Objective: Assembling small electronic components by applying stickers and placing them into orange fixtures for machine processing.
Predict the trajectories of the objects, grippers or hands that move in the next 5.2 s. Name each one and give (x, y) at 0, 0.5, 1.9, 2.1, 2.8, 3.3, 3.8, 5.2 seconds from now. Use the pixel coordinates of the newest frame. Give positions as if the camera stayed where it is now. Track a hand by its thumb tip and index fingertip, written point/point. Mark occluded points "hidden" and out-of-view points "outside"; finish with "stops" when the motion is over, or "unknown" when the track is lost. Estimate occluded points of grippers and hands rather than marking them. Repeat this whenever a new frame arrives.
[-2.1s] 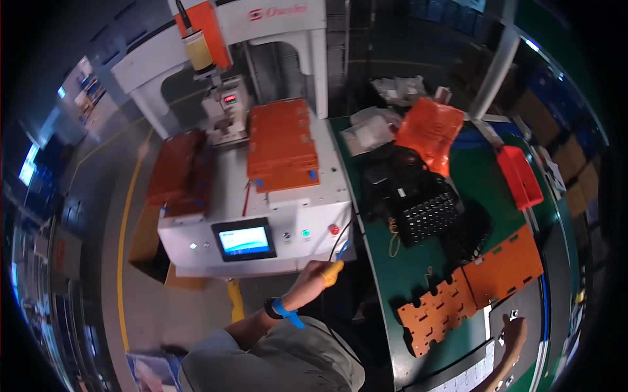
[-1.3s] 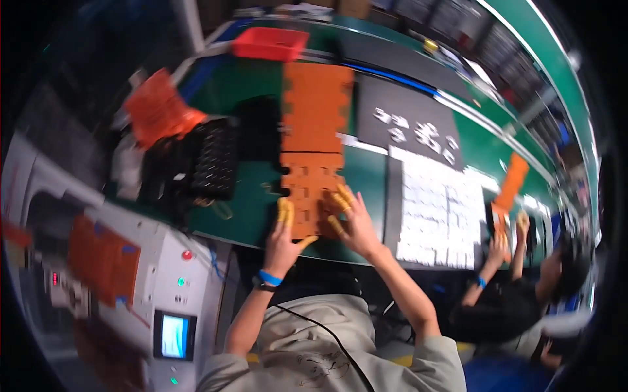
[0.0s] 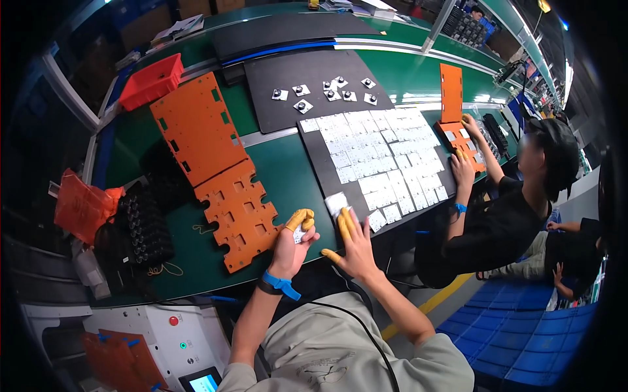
stack of white circuit boards: (299, 234) (304, 229) (286, 214) (290, 214) (296, 224) (291, 211) (258, 224) (190, 284)
left hand: (299, 212)/(311, 213) (288, 209)/(303, 205) (278, 196)/(294, 197) (282, 195)/(300, 194) (286, 199)/(301, 200) (283, 190)/(295, 191) (245, 212)/(255, 206) (187, 289)/(180, 277)
right hand: (325, 247)/(343, 214) (336, 220)/(337, 210) (348, 184)/(349, 180) (341, 188)/(342, 183) (340, 155)/(340, 150) (337, 140)/(337, 134) (254, 198)/(247, 192) (156, 260)/(161, 251)

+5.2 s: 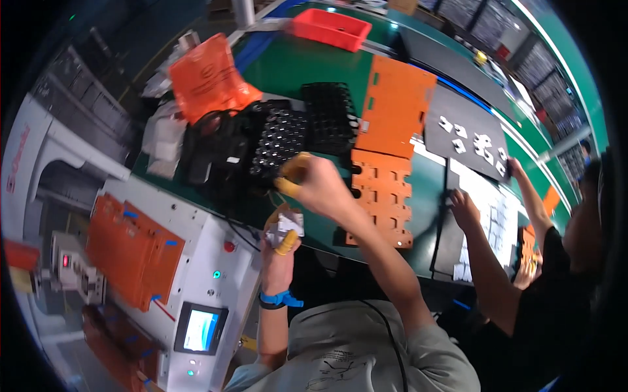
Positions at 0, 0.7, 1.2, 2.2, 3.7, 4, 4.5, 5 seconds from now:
stack of white circuit boards: (286, 229) (300, 242) (307, 240) (350, 232) (291, 215) (287, 212) (267, 218) (263, 216)
white square circuit board: hidden (317, 230) (323, 230) (390, 172) (397, 172) stops
small black round lens: (293, 174) (330, 214) (333, 219) hidden hidden hidden hidden hidden
left hand: (281, 232)/(276, 216) (336, 243)/(307, 207) (339, 243)/(313, 204) (337, 211)/(367, 214) (280, 197)/(307, 192) (277, 197)/(302, 191) (272, 216)/(274, 199) (277, 218)/(261, 197)
right hand: (280, 186)/(288, 181) (335, 226)/(333, 203) (346, 229)/(339, 205) (394, 179)/(400, 176) (303, 222)/(288, 186) (306, 214)/(285, 184) (271, 164)/(282, 157) (272, 168)/(280, 162)

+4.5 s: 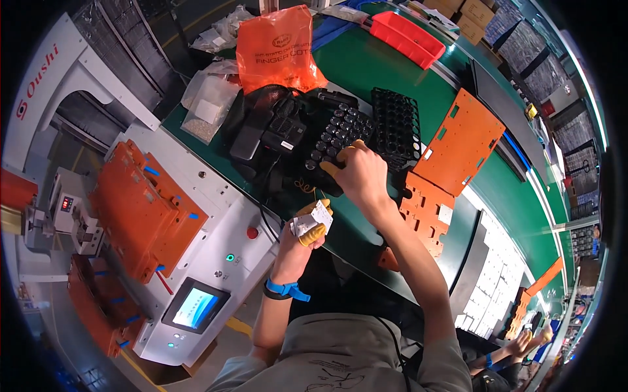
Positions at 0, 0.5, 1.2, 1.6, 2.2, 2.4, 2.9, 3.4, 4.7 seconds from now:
stack of white circuit boards: (311, 222) (310, 221) (318, 253) (333, 265) (388, 276) (400, 273) (375, 253) (321, 251) (344, 267)
white square circuit board: hidden hidden (347, 243) (360, 249) (402, 262) (453, 237) (434, 235) stops
small black round lens: hidden (341, 168) (353, 234) (365, 238) (411, 254) hidden hidden hidden hidden
left hand: (318, 224)/(323, 204) (325, 228)/(313, 199) (361, 258)/(338, 216) (375, 261)/(352, 226) (380, 250)/(405, 255) (404, 257)/(418, 265) (376, 244)/(388, 233) (325, 240)/(334, 225) (381, 272)/(361, 230)
right hand: (330, 164)/(343, 161) (335, 173)/(344, 169) (366, 245)/(361, 221) (376, 253)/(374, 229) (412, 265)/(423, 246) (453, 244)/(455, 244) (439, 234)/(449, 239) (328, 155)/(342, 156) (388, 274)/(387, 255)

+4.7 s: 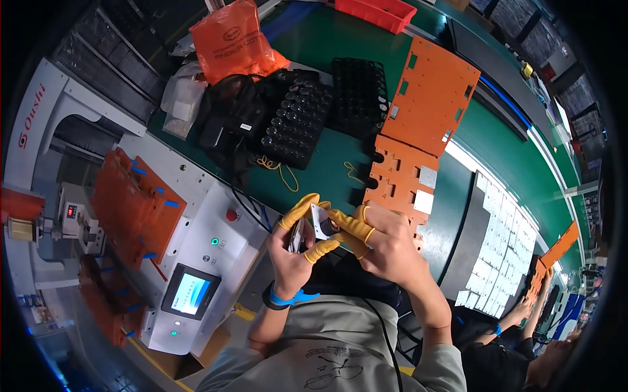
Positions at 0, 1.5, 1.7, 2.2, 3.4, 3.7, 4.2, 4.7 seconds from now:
stack of white circuit boards: (296, 236) (338, 216) (336, 214) (290, 221) (279, 238) (287, 248) (297, 243) (302, 239)
white square circuit board: (322, 223) (416, 232) (415, 231) (419, 229) stops
white square circuit board: hidden hidden hidden hidden (302, 225) (312, 231) (323, 232) (333, 228)
small black round lens: hidden hidden hidden hidden (318, 224) (326, 230) (333, 231) (334, 227)
left hand: (339, 241)/(311, 197) (358, 210)/(357, 198) (354, 207)/(353, 195) (276, 207)/(302, 194) (324, 246)/(297, 202) (333, 249)/(305, 211) (338, 250)/(311, 206) (334, 239)/(320, 209)
right hand: (350, 244)/(342, 221) (423, 235)/(417, 237) (421, 233)/(416, 239) (304, 149)/(315, 144) (323, 235)/(318, 212) (333, 240)/(334, 216) (336, 241)/(334, 217) (346, 240)/(340, 219)

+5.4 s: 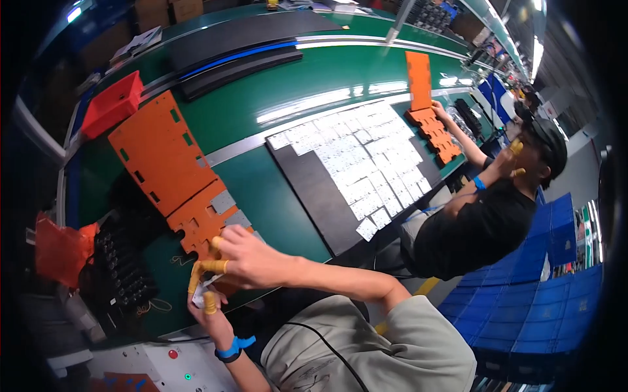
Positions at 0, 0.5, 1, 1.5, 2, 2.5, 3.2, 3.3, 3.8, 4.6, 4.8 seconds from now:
stack of white circuit boards: (200, 298) (202, 308) (204, 316) (205, 324) (188, 311) (184, 324) (195, 333) (196, 334) hidden hidden hidden
white square circuit board: (209, 281) (191, 267) (193, 225) (183, 231) stops
white square circuit board: hidden hidden hidden hidden hidden (183, 322) (191, 321) (191, 323) (206, 307) (190, 260) (201, 252)
small black round lens: hidden hidden hidden hidden (163, 287) (189, 309) (205, 311) (205, 314) (206, 297) hidden hidden
left hand: (199, 291)/(200, 278) (185, 272)/(182, 270) (187, 228)/(186, 232) (191, 318)/(202, 302) (171, 316)/(178, 289) (187, 326)/(185, 290) (216, 313)/(182, 305) (220, 315)/(183, 307) (195, 307)/(206, 282) (192, 261)/(188, 265) (198, 251)/(194, 256)
right hand: (226, 279)/(202, 266) (229, 275)/(213, 253) (236, 275)/(225, 261) (123, 258)/(127, 244) (168, 295)/(161, 283) (199, 309)/(185, 300) (217, 311)/(200, 301) (216, 317)/(199, 306) (219, 305)/(197, 290) (224, 267)/(203, 245) (233, 261)/(214, 241)

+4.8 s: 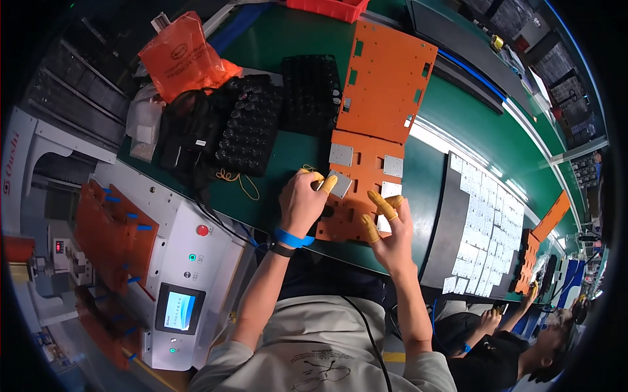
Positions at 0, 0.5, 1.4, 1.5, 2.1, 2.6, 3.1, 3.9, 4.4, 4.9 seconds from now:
orange hinged fixture: (372, 134) (372, 134) (372, 134) (372, 134) (372, 134) (372, 134) (372, 134) (372, 134) (372, 134) (392, 124)
white square circuit board: hidden hidden (260, 242) (257, 240) (240, 238) (252, 242) (262, 241) (329, 231) (334, 210) (347, 204)
small black round lens: hidden hidden hidden hidden (251, 235) (260, 239) (271, 245) hidden hidden hidden
left hand: (331, 180)/(320, 179) (329, 180)/(319, 183) (246, 232)/(266, 229) (244, 237)/(261, 223) (249, 261)/(239, 210) (280, 261)/(242, 219) (283, 258)/(263, 220) (326, 232)/(319, 216) (330, 209)/(319, 207) (346, 215)/(328, 214)
right hand: (364, 219)/(372, 191) (341, 198)/(346, 177) (253, 111)/(262, 106) (252, 108)/(265, 101) (260, 244)/(250, 222) (272, 248)/(263, 227) (291, 262)/(276, 240) (337, 234)/(334, 216) (376, 222)/(377, 208) (437, 81)/(425, 70)

